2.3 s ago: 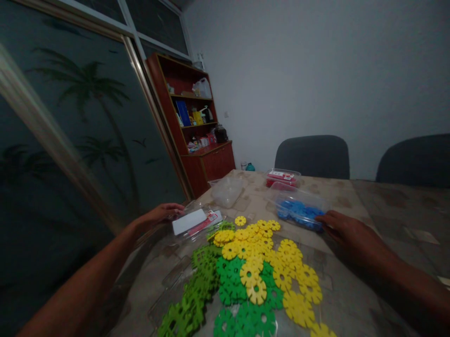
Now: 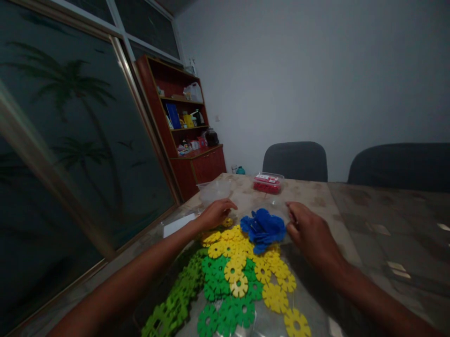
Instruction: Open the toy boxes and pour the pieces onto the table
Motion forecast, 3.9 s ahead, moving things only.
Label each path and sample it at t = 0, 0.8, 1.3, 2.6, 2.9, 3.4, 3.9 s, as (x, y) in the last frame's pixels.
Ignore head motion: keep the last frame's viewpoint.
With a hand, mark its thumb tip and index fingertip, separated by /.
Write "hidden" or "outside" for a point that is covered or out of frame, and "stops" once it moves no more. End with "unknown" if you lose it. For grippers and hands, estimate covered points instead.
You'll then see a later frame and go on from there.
clear plastic tub: (262, 221) (242, 204) (203, 192) hidden (212, 183) stops
blue snowflake toy pieces: (263, 229) (253, 240) stops
left hand: (231, 214)/(237, 211) (218, 194)/(221, 183) (190, 204)/(186, 197) unknown
right hand: (293, 224)/(291, 223) (267, 219)/(266, 218) (284, 229)/(279, 228) (285, 238)/(281, 245) (285, 239)/(281, 245) (279, 236)/(273, 230) (280, 242)/(274, 240)

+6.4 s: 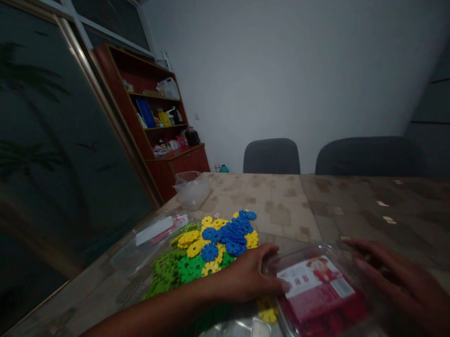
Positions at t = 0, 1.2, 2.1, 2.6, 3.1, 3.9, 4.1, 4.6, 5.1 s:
labeled clear box of red pieces: (320, 294) (300, 321) (302, 320) (304, 331) (301, 330) (238, 329) (214, 320) (200, 326) (197, 324)
left hand: (291, 294)/(278, 248) outside/(297, 289) outside/(270, 279) (278, 313)/(283, 292) (274, 308)/(276, 286) (240, 302)/(238, 289) (216, 282)/(215, 275) (214, 296)/(216, 281) (223, 294)/(220, 277)
right hand: (347, 260)/(336, 248) (275, 284)/(271, 285) (315, 289)/(310, 282) unknown

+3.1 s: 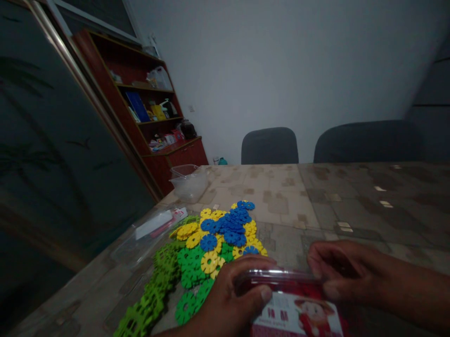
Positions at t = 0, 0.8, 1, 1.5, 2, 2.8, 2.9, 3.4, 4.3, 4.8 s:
labeled clear box of red pieces: (297, 312) (236, 313) (213, 306) (200, 312) (197, 311) (196, 303) (200, 301) (204, 261) (208, 252) (215, 247)
left hand: (271, 293)/(273, 272) (237, 289)/(236, 276) (214, 271)/(214, 264) (212, 284)/(215, 270) (222, 281)/(218, 266) (230, 271)/(220, 254) (229, 265)/(221, 249) (193, 311)/(206, 274) (199, 282)/(206, 270) (167, 278)/(179, 266)
right hand: (320, 287)/(328, 288) (269, 284)/(268, 280) (254, 279)/(251, 271) (238, 283)/(241, 274) (238, 286)/(237, 274) (239, 288)/(244, 286) (238, 284)/(244, 284) (232, 247)/(238, 252) (246, 274)/(233, 267) (252, 261)/(241, 259)

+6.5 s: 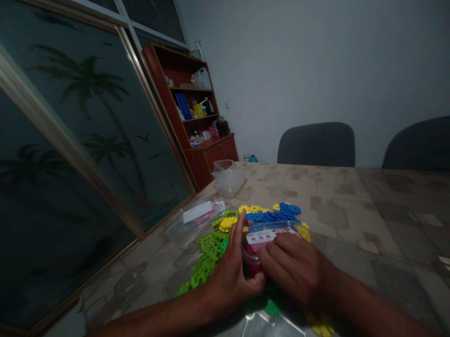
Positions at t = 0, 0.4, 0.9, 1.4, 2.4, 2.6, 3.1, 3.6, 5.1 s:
labeled clear box of red pieces: (273, 247) (275, 246) (269, 243) (276, 247) (280, 251) (280, 251) (272, 264) (292, 330) outside
left hand: (261, 275)/(245, 215) (265, 276)/(246, 217) (267, 267)/(238, 214) (277, 288)/(242, 215) (277, 298)/(242, 221) (258, 284)/(238, 222) (233, 256)/(235, 227) outside/(265, 278) (250, 289)/(261, 277)
right hand: (269, 270)/(261, 259) (262, 262)/(256, 257) (261, 254)/(258, 249) (265, 270)/(256, 261) (313, 240)/(305, 226) (304, 234)/(302, 238) (307, 243)/(308, 246) (320, 280)/(305, 265) (350, 328)/outside

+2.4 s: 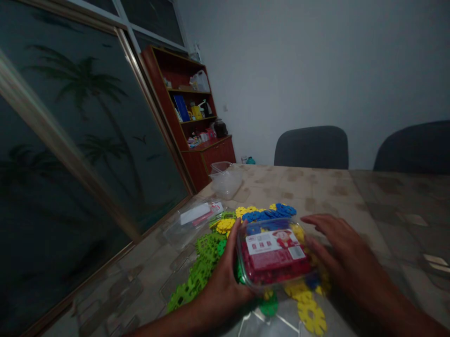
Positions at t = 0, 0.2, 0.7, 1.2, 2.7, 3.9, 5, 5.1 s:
labeled clear box of red pieces: (276, 252) (276, 252) (267, 264) (287, 328) outside outside (266, 336) (266, 336)
left hand: (272, 298)/(239, 222) (254, 284)/(235, 224) (230, 257)/(232, 229) outside/(261, 278) (247, 289)/(257, 278) outside/(279, 310) outside/(292, 324) outside/(293, 324)
right hand: (307, 241)/(299, 227) (299, 235)/(297, 239) (301, 243)/(302, 247) (313, 279)/(300, 265) (341, 324)/outside (326, 304)/(324, 333) outside outside

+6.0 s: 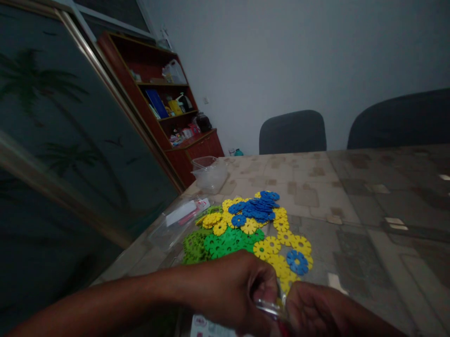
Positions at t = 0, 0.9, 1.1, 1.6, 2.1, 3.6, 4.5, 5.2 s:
labeled clear box of red pieces: (236, 326) (238, 310) (237, 307) (235, 303) (247, 254) (242, 228) (242, 223) (269, 278)
left hand: outside/(265, 316) (275, 304)/(260, 263) (271, 296)/(258, 263) (270, 275)/(251, 252) (190, 235)/(214, 208) (246, 236)/(216, 199) (241, 228)/(216, 199) unknown
right hand: (283, 324)/outside (288, 335)/(286, 311) outside/(286, 323) (290, 336)/(285, 312) (301, 266)/(290, 262) (231, 234)/(224, 221) (232, 222)/(229, 223) (265, 240)/(262, 246)

